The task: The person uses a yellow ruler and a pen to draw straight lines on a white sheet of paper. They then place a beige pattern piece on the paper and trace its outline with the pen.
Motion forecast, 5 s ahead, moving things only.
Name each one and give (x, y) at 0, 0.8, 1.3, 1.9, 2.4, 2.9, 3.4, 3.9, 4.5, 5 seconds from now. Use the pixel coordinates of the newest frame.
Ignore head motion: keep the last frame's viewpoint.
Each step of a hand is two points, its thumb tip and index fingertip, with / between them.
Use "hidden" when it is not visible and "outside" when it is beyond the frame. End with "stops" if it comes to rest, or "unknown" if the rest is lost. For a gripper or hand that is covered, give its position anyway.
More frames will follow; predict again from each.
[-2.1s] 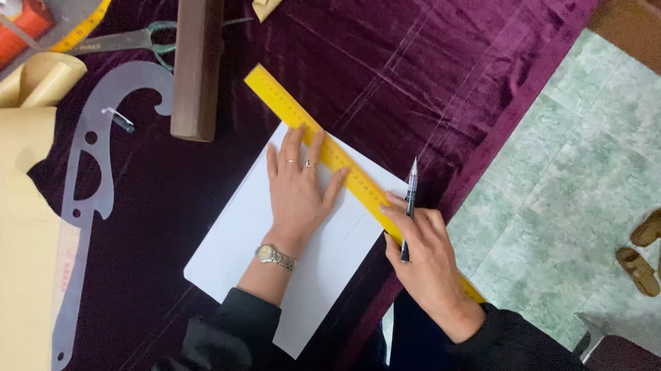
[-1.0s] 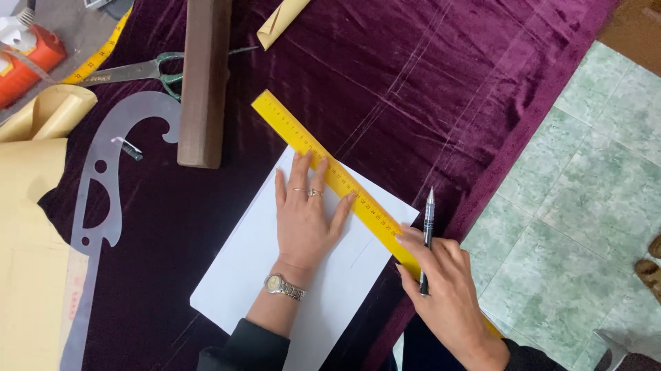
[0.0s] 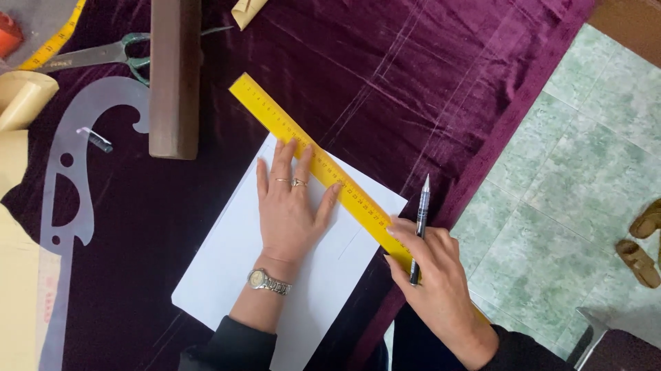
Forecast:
black and silver pen: (420, 230) (423, 230) (421, 230) (447, 232) (428, 243) (423, 246) (413, 237) (414, 236) (430, 243) (419, 238)
left hand: (339, 180)/(314, 144) (339, 179)/(314, 145) (338, 179)/(314, 144) (341, 182)/(313, 145) (344, 185)/(315, 144) (353, 191)/(315, 143) stops
right hand: (388, 254)/(388, 228) (390, 252)/(391, 231) (389, 252)/(389, 229) (430, 241)/(418, 204) (415, 245)/(402, 223) (414, 246)/(399, 225) (385, 259)/(394, 233) (389, 256)/(393, 234) (418, 243)/(406, 225) (409, 239)/(398, 220)

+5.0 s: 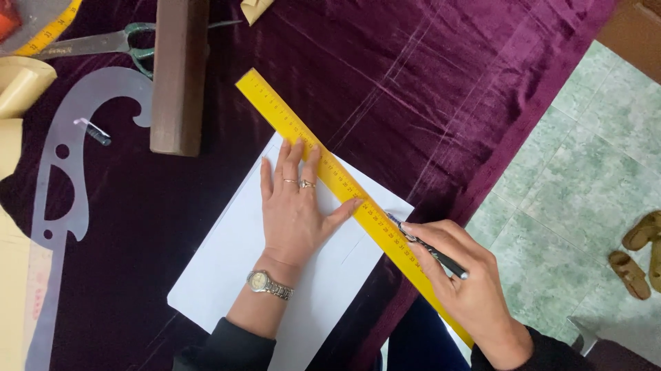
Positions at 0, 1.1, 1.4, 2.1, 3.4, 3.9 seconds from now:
yellow ruler: (365, 210) (360, 214) (352, 207) (438, 47) (422, 313) (464, 271)
black and silver pen: (426, 245) (419, 226) (444, 266) (575, 234) (345, 79) (327, 86)
left hand: (361, 195)/(322, 144) (343, 186)/(318, 150) (336, 187)/(318, 153) (242, 293)/(231, 262) (447, 292)/(402, 275) (472, 243)/(435, 249)
right hand: (414, 246)/(404, 226) (408, 241)/(393, 221) (410, 309)/(422, 262) (513, 257)/(542, 216) (406, 138)/(347, 112) (353, 113)/(328, 104)

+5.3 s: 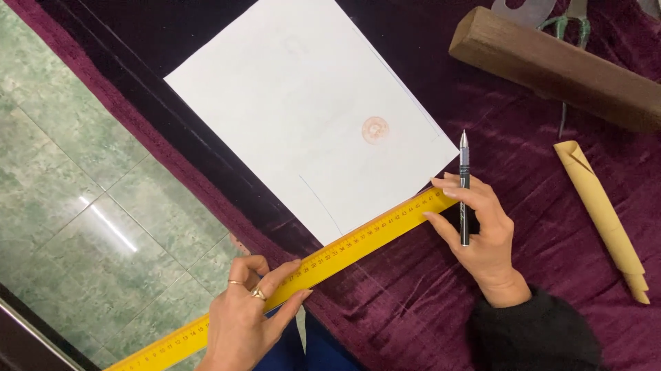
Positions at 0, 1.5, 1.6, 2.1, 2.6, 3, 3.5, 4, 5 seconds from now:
black and silver pen: (465, 188) (458, 186) (458, 187) (459, 187) (460, 186) (459, 186) (467, 189) (388, 222) (380, 215)
left hand: (305, 293)/(296, 262) (336, 265)/(334, 244) (337, 264)/(334, 246) (337, 265)/(335, 246) (338, 262)/(343, 244) (339, 270)/(345, 240) (385, 289)/(379, 259) (386, 285)/(379, 245) (384, 284)/(377, 244)
right hand: (426, 214)/(446, 192) (421, 212)/(441, 189) (421, 212)/(441, 189) (422, 212)/(441, 189) (421, 212)/(441, 189) (421, 212)/(441, 189) (437, 211)/(447, 187) (378, 227)/(366, 224) (366, 221)/(363, 219)

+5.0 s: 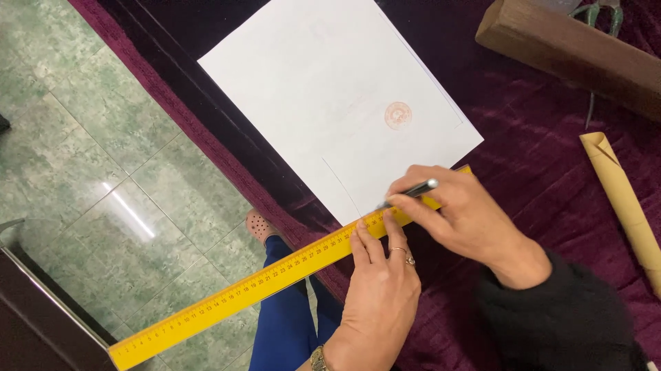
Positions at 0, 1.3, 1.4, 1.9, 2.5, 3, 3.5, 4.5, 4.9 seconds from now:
yellow ruler: (294, 265) (291, 267) (293, 266) (307, 266) (397, 263) (556, 219) (522, 228) (654, 336) outside
black and silver pen: (406, 195) (472, 169) (488, 167) (466, 204) (515, 270) outside (621, 319) outside outside
small curled beige pattern piece: (626, 211) (626, 211) (626, 211) (626, 211) (626, 211) (626, 211) (626, 211) (630, 226) (618, 220)
left hand: (404, 266)/(399, 228) (405, 270)/(405, 232) (408, 267)/(406, 230) (315, 283)/(298, 248) (310, 261)/(340, 224) (372, 277)/(369, 220) (357, 209)/(356, 142) (622, 187)/(654, 193) (629, 182)/(629, 182)
right hand: (392, 199)/(389, 198) (458, 170)/(449, 169) (473, 165)/(467, 166) (451, 225)/(437, 206) (470, 314)/(479, 278) (588, 318)/(625, 294) (551, 321)/(587, 298) outside outside

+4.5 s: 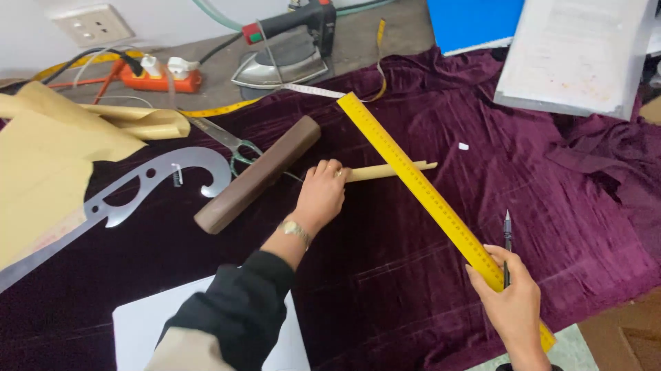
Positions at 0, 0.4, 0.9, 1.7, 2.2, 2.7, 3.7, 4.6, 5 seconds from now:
yellow ruler: (436, 208) (435, 185) (358, 210) (315, 205) stops
black and silver pen: (507, 247) (503, 222) (415, 199) (293, 138) (265, 329) (233, 365) (266, 335) (310, 319) (317, 308)
small curled beige pattern piece: (378, 171) (374, 172) (243, 288) (216, 296) (196, 336) (220, 353) (246, 335) (253, 329) (257, 318)
left hand: (338, 187)/(348, 172) (340, 177)/(340, 177) (237, 324)/(243, 317) (186, 352)/(182, 356) outside/(140, 367) (164, 365)/(179, 365) outside/(205, 316) (170, 359)/(170, 366) (149, 367)/(151, 364)
right hand: (471, 270)/(487, 249) (471, 245)/(485, 223) (404, 234)/(403, 211) (283, 155)/(286, 140) (237, 326)/(239, 331) outside/(210, 349) (234, 338)/(234, 339) (283, 316)/(290, 306) (286, 304)/(291, 314)

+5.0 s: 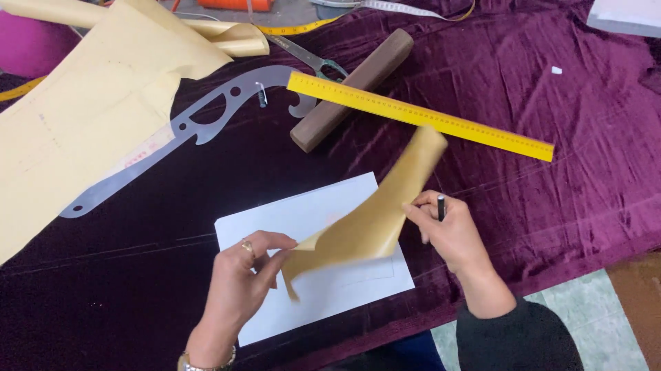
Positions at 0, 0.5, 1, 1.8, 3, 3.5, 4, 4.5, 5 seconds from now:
yellow ruler: (418, 115) (418, 115) (418, 115) (418, 115) (418, 115) (418, 115) (421, 115) (442, 136) (297, 241)
black and silver pen: (441, 208) (437, 219) (436, 241) (389, 241) (411, 236) (403, 235) (439, 123) (442, 131) (343, 263)
small curled beige pattern piece: (364, 227) (341, 233) (323, 241) (328, 255) (316, 248) (300, 243) (292, 256) (283, 237) (280, 234)
left hand: (288, 254)/(292, 250) (264, 264)/(274, 260) (248, 259)/(256, 261) (326, 276)/(320, 242) (322, 262)/(323, 249) (321, 248)/(348, 233) (329, 253)/(345, 235) (319, 244)/(328, 246) (304, 220)/(325, 236)
right hand: (405, 207)/(410, 216) (402, 220)/(386, 205) (396, 240)/(387, 225) (372, 251)/(370, 255) (386, 241)/(381, 240) (381, 240)/(371, 237) (424, 137)/(429, 108) (422, 153)/(419, 122) (313, 280)/(316, 242)

